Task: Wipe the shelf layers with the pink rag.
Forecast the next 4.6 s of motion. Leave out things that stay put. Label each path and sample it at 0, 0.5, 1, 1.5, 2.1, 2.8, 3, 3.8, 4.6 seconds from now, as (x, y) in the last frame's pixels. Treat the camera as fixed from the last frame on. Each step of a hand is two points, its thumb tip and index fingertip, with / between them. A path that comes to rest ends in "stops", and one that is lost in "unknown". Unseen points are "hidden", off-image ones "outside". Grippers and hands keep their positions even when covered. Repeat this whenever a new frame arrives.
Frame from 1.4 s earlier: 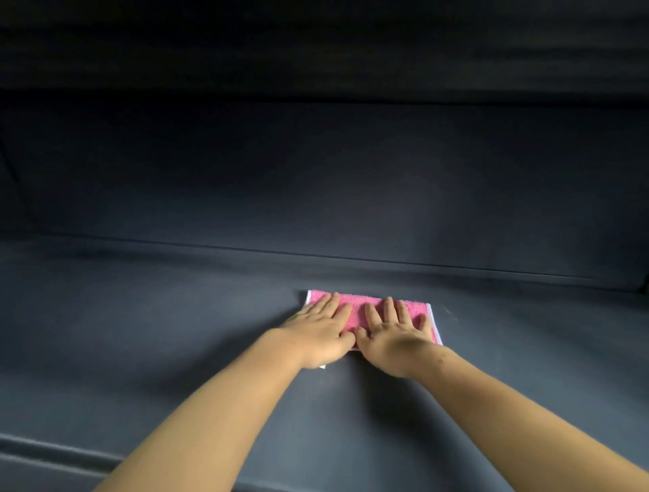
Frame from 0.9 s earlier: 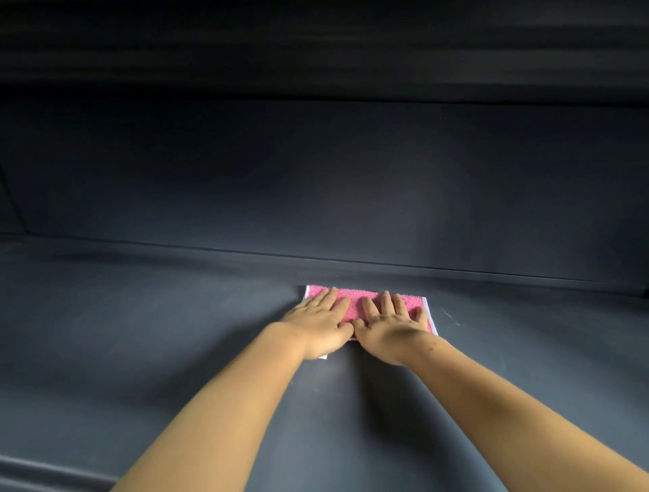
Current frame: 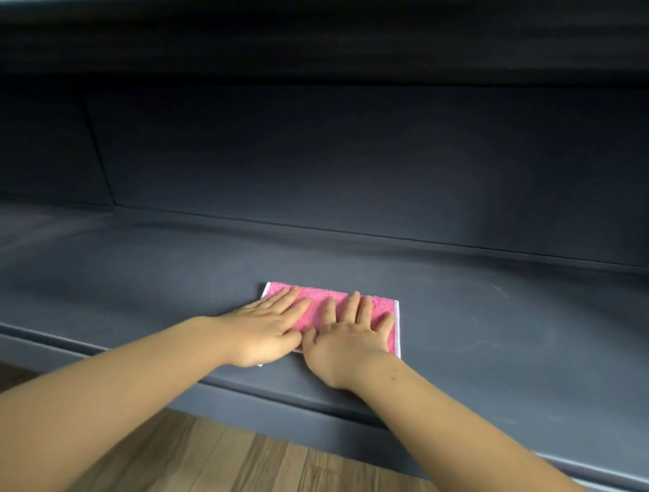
pink rag: (327, 321) (290, 296) (302, 272) (306, 275) (221, 313) (196, 276) (210, 264) (119, 280) (81, 267)
left hand: (303, 326)/(314, 291) (263, 300)/(274, 273) (283, 274)/(286, 255) (287, 283)/(285, 261) (192, 319)/(200, 289) (172, 287)/(184, 258) (193, 277)/(200, 251) (90, 287)/(98, 288) (42, 283)/(62, 262)
right hand: (313, 324)/(333, 292) (275, 299)/(296, 275) (291, 276)/(306, 259) (296, 281)/(310, 262) (207, 320)/(234, 285) (172, 286)/(185, 263) (191, 273)/(203, 252) (86, 293)/(107, 269) (45, 279)/(64, 259)

